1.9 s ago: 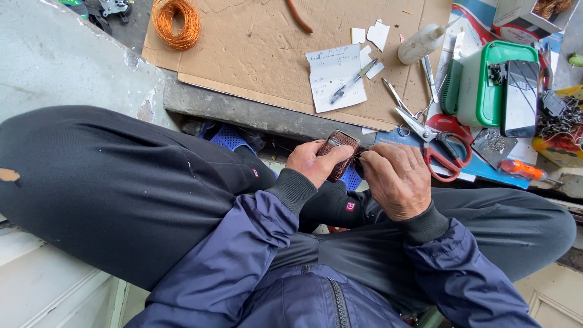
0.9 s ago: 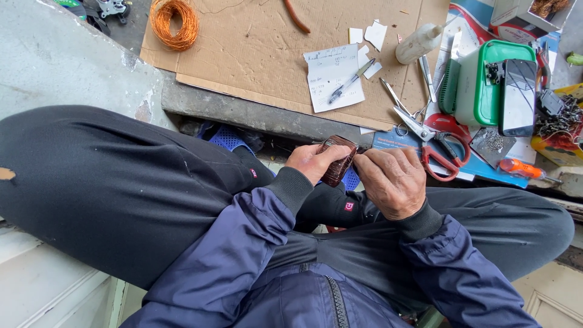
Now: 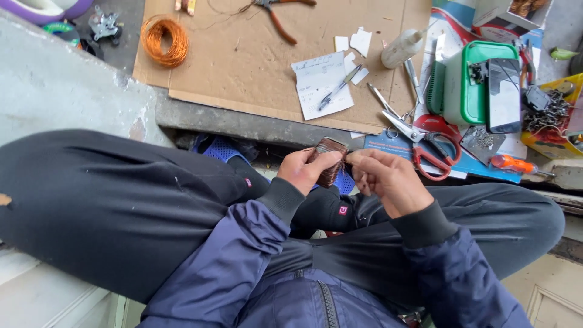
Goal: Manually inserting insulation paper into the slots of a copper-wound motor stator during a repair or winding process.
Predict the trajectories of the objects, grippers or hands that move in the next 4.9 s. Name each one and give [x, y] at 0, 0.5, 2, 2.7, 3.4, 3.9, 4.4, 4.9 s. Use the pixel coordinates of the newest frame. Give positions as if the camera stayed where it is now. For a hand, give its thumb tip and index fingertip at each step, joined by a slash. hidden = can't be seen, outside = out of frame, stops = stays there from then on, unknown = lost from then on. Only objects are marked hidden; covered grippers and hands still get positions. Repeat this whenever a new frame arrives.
copper-wound ring stator: [329, 160] [336, 145] [343, 146] [338, 144] [333, 145] [327, 149] [333, 150] [337, 150]
left hand: [346, 157]/[339, 159] [333, 146]/[333, 138] [326, 150]/[336, 147] [332, 155]/[339, 146] [337, 158]/[333, 146] [346, 154]/[334, 145] [351, 157]/[339, 150] [348, 160]/[338, 148]
right hand: [357, 156]/[355, 156] [345, 166]/[359, 153] [348, 170]/[354, 163] [354, 168]/[353, 166] [350, 168]/[350, 166] [349, 164]/[360, 148] [355, 155]/[355, 154] [360, 154]/[362, 154]

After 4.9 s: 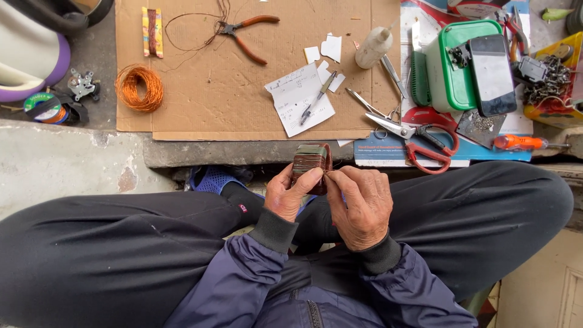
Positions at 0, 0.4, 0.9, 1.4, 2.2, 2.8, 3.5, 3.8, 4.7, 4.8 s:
left hand: [326, 175]/[317, 163] [307, 169]/[312, 160] [311, 171]/[313, 160] [316, 175]/[316, 162] [324, 177]/[318, 163] [331, 175]/[321, 164] [332, 176]/[322, 167] stops
right hand: [329, 170]/[328, 171] [329, 172]/[330, 173] [334, 173]/[333, 173] [339, 173]/[336, 174] [338, 176]/[338, 171] [334, 177]/[335, 170] [337, 173]/[336, 170] [339, 174]/[338, 177] [342, 185]/[346, 173] [342, 180]/[344, 169]

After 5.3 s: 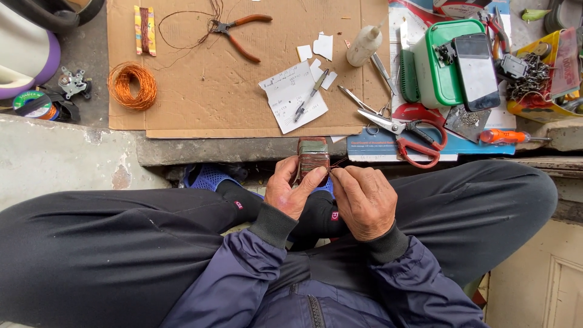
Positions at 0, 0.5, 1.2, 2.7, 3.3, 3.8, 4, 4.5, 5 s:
right hand: [335, 170]/[332, 169] [333, 168]/[332, 169] [338, 176]/[336, 177] [332, 169]/[331, 170] [339, 177]/[329, 175] [337, 180]/[340, 161] [326, 177]/[328, 161] [323, 171]/[331, 159] [326, 167]/[324, 163]

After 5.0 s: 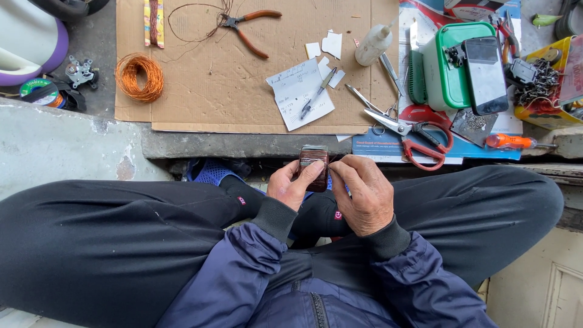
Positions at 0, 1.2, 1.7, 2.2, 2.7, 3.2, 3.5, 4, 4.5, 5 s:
left hand: [328, 164]/[322, 163] [330, 171]/[318, 166] [329, 169]/[318, 166] [328, 169]/[317, 170] [329, 169]/[315, 173] [327, 171]/[313, 170] [326, 170]/[313, 170] [326, 170]/[313, 173] stops
right hand: [334, 168]/[333, 163] [342, 173]/[333, 174] [343, 180]/[351, 156] [334, 169]/[334, 166] [334, 170]/[336, 170] [353, 174]/[351, 172] [342, 170]/[344, 164] [333, 168]/[332, 165] [340, 174]/[335, 175] [340, 179]/[340, 163]

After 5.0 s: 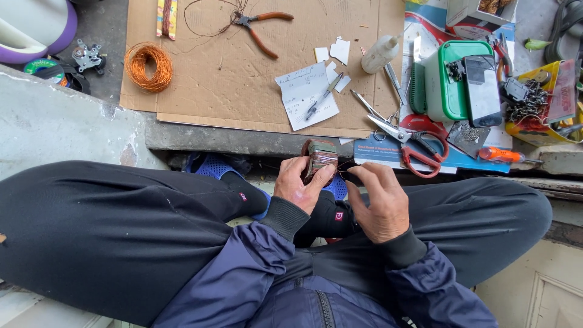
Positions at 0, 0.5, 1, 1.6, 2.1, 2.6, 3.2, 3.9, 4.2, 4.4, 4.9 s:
copper-wound ring stator: [321, 161] [321, 163] [319, 161] [314, 169] [319, 176] [324, 177] [324, 174] [321, 170] stops
left hand: [336, 171]/[319, 175] [336, 170]/[320, 176] [336, 168]/[318, 174] [327, 165]/[315, 168] [333, 168]/[325, 173] [326, 154]/[324, 161] [320, 147]/[322, 162] [324, 154]/[321, 166] [325, 156]/[321, 165] [327, 157]/[322, 165] [335, 163]/[329, 164]
right hand: [348, 181]/[350, 165] [342, 171]/[343, 169] [342, 168]/[344, 172] [348, 166]/[345, 154] [343, 167]/[338, 156] [344, 155]/[343, 149] [333, 160]/[332, 154] [341, 153]/[337, 156] [339, 158]/[338, 157] stops

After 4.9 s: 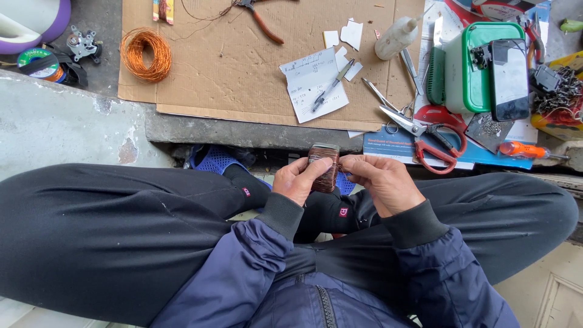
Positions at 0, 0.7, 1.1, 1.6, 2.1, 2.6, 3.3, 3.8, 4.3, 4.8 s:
copper-wound ring stator: [322, 169] [322, 171] [322, 175] [323, 178] [324, 181] [324, 176] [322, 180] [324, 182] [327, 176] [324, 178]
left hand: [339, 163]/[332, 164] [329, 160]/[328, 166] [327, 160]/[327, 169] [330, 161]/[328, 171] [337, 161]/[332, 172] [339, 166]/[335, 169] [341, 164]/[336, 173] [336, 166]/[330, 176] [344, 168]/[337, 172] [328, 156]/[324, 172]
right hand: [342, 161]/[341, 161] [355, 171]/[358, 158] [347, 168]/[345, 166] [346, 166]/[340, 166] [343, 167]/[340, 170] [344, 171]/[345, 177] [348, 174]/[347, 163] [346, 169]/[343, 170] [351, 172]/[351, 180] [344, 172]/[350, 157]

